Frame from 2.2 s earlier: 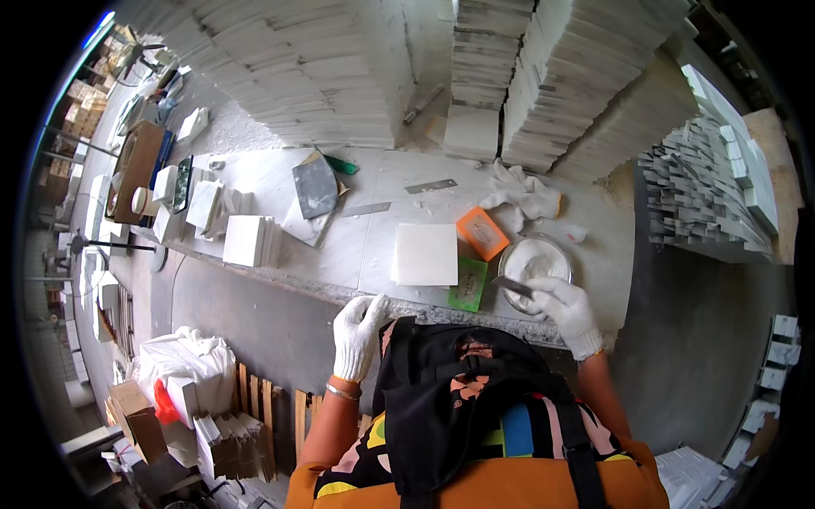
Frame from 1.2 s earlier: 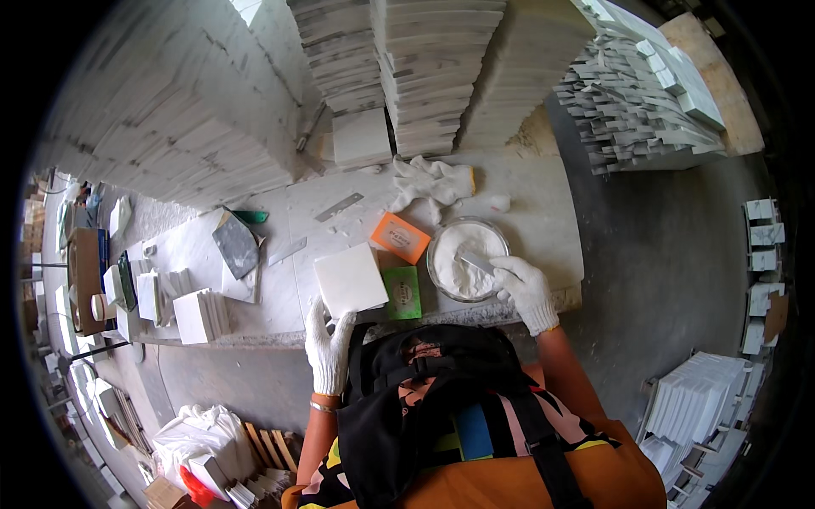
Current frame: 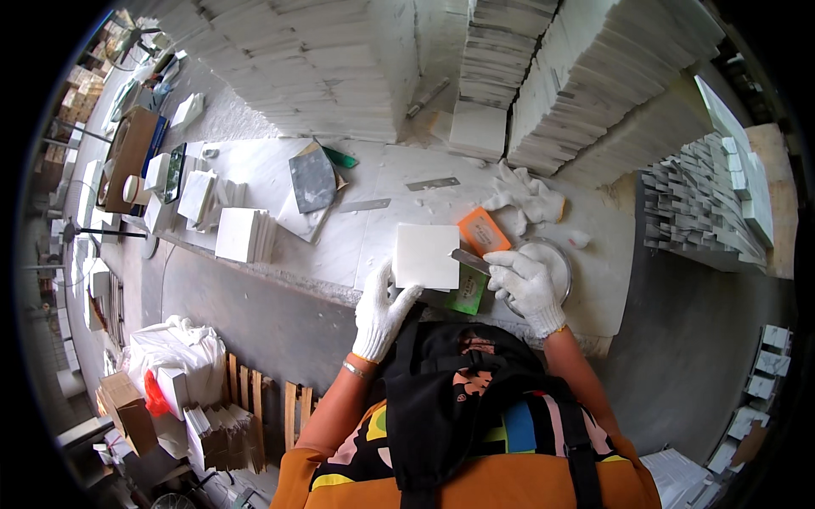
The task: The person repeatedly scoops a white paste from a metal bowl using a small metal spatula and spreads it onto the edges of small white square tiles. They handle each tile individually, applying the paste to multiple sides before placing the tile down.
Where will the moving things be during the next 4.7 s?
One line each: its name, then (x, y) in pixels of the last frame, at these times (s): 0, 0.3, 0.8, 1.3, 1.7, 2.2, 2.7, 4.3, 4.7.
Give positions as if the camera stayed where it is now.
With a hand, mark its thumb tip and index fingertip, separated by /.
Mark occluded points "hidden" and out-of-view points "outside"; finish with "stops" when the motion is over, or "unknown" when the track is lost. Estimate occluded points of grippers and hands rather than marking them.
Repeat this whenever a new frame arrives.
small metal spatula: (470, 261) (464, 261) (464, 259) (459, 266) (478, 266) (545, 284) (543, 283) (421, 268) (422, 268)
right hand: (495, 269)/(486, 259) (488, 270)/(480, 260) (483, 279)/(479, 258) (479, 284)/(472, 262) (493, 285)/(492, 262) (553, 303)/(555, 284) (547, 301)/(549, 282) (439, 280)/(435, 260) (445, 287)/(436, 264)

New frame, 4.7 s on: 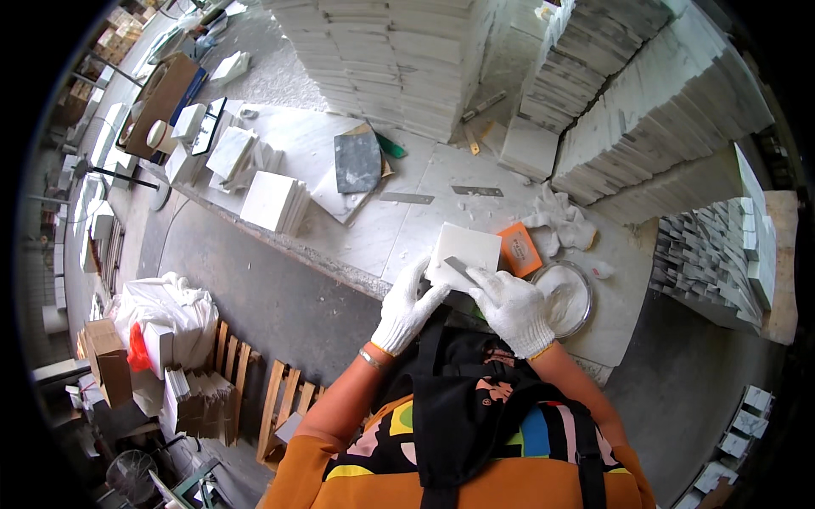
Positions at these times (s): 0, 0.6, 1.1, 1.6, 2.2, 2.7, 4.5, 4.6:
small metal spatula: (460, 270) (452, 274) (494, 276) (562, 318) (569, 321) stops
small translucent glue bottle: (601, 270) (601, 270) (601, 270) (601, 270) (611, 275) (603, 278) (518, 276) (518, 276)
right hand: (477, 293)/(473, 268) (469, 295)/(463, 276) (509, 297)/(510, 276) (569, 322)/(569, 309) (600, 274)/(609, 269) (596, 281)/(617, 265) (513, 288)/(513, 277) (513, 288)/(513, 277)

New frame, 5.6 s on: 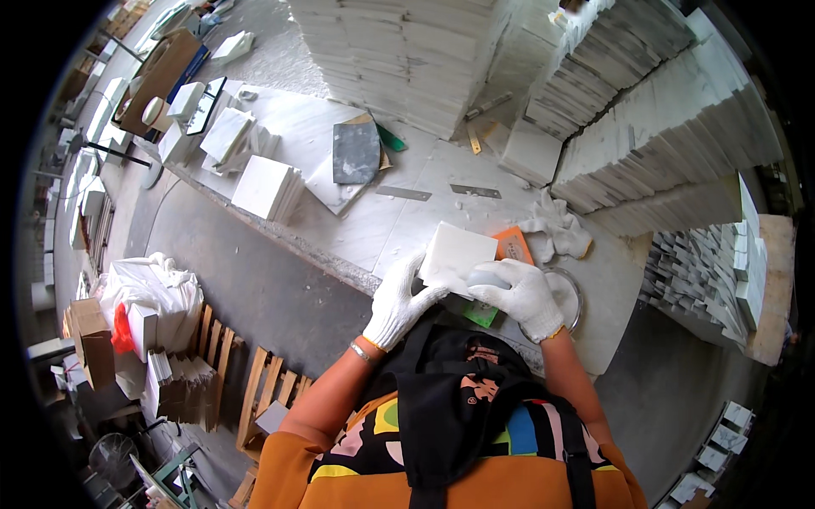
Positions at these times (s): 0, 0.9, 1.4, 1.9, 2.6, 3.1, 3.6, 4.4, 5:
white square tile: (457, 258) (458, 257) (457, 257) (458, 259) (453, 260) (454, 256) (465, 263) (569, 296) (452, 257)
small translucent glue bottle: (484, 279) (472, 276) (472, 276) (557, 271) (596, 286) (604, 288) stops
left hand: (443, 290)/(424, 253) (446, 289)/(427, 256) (447, 290)/(427, 256) (444, 291)/(425, 252) (430, 297)/(402, 255) (433, 292)/(457, 223) (452, 289)/(482, 222) (528, 285)/(541, 231) (432, 248)/(440, 241)
right hand: (477, 291)/(478, 274) (467, 288)/(470, 269) (466, 288)/(469, 269) (545, 277)/(543, 260) (592, 292)/(598, 278) (572, 314)/(576, 300) (487, 293)/(484, 283) (586, 327)/(596, 316) (542, 284)/(548, 267)

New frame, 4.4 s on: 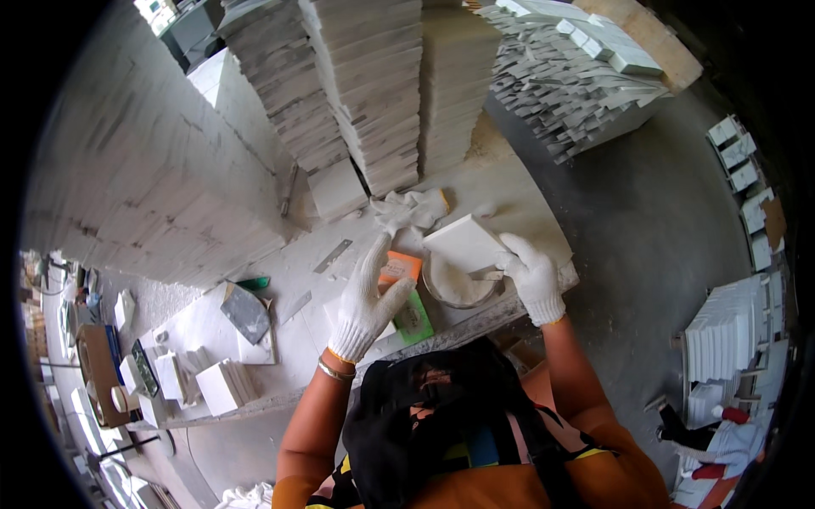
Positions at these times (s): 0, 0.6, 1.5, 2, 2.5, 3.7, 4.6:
small metal spatula: hidden hidden (485, 264) (392, 314) (390, 321) (379, 330) (380, 290)
white square tile: (465, 247) (357, 318) (362, 311) (362, 312) (365, 313) (369, 312) (375, 315)
left hand: (409, 285)/(382, 239) (332, 329)/(339, 317) (343, 329)/(346, 320) (361, 350)/(326, 315) (372, 348)/(333, 291) (379, 346)/(335, 300) (391, 351)/(338, 301)
right hand: (498, 254)/(497, 237) (426, 268)/(418, 252) (500, 268)/(499, 262) (413, 318)/(396, 303) (411, 330)/(388, 309) (399, 341)/(380, 320) (400, 297)/(382, 278)

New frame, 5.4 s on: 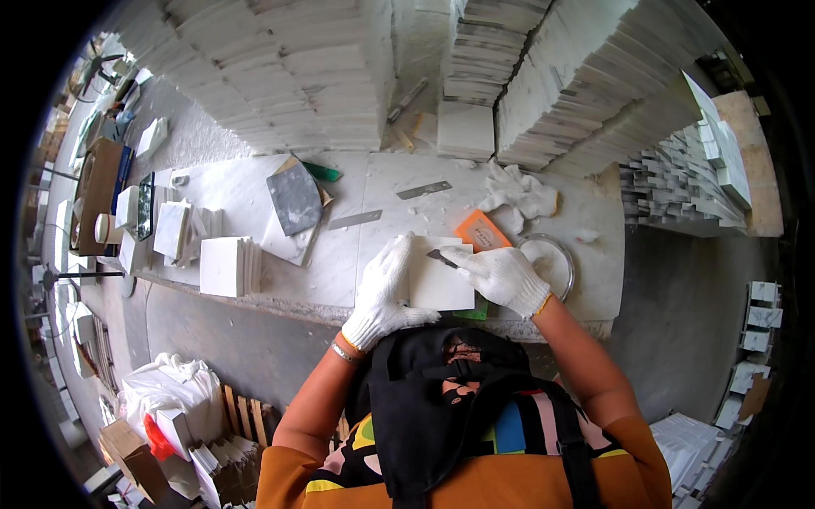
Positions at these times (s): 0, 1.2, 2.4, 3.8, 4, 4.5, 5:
small metal spatula: (443, 258) (437, 264) hidden hidden (548, 305) (548, 305) hidden
white square tile: (441, 272) (439, 272) (441, 276) (441, 276) (441, 275) (455, 280) (498, 291)
left hand: (435, 317)/(409, 236) (435, 312)/(406, 235) (363, 252)/(342, 214) (380, 273)/(382, 259) (374, 273)/(379, 261) (383, 259)/(391, 246) (463, 294)/(467, 293)
right hand: (468, 271)/(447, 253) (466, 275)/(441, 257) (511, 306)/(518, 267) (497, 290)/(492, 292) (464, 293)/(466, 306) (478, 299)/(479, 310) (525, 286)/(514, 293)

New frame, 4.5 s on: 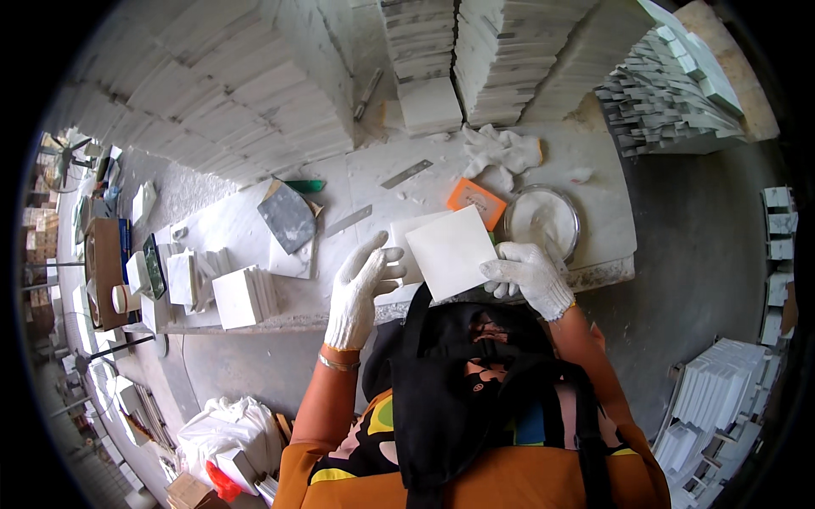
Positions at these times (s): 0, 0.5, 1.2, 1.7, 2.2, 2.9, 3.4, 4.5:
small metal spatula: (556, 253) hidden hidden (551, 254) (549, 246) stops
white square tile: (452, 252) (496, 252) (501, 227) (503, 220) stops
left hand: (379, 251)/(387, 237) (465, 264)/(471, 263) (481, 230)/(488, 227) (484, 231)/(489, 226) (478, 230)/(481, 220) stops
right hand: (483, 265)/(488, 277) (526, 241)/(518, 251) (543, 266)/(540, 260) (544, 265)/(559, 252) (560, 256)/(559, 245) (562, 258)/(556, 249) (573, 258)/(564, 246) (570, 261)/(568, 245)

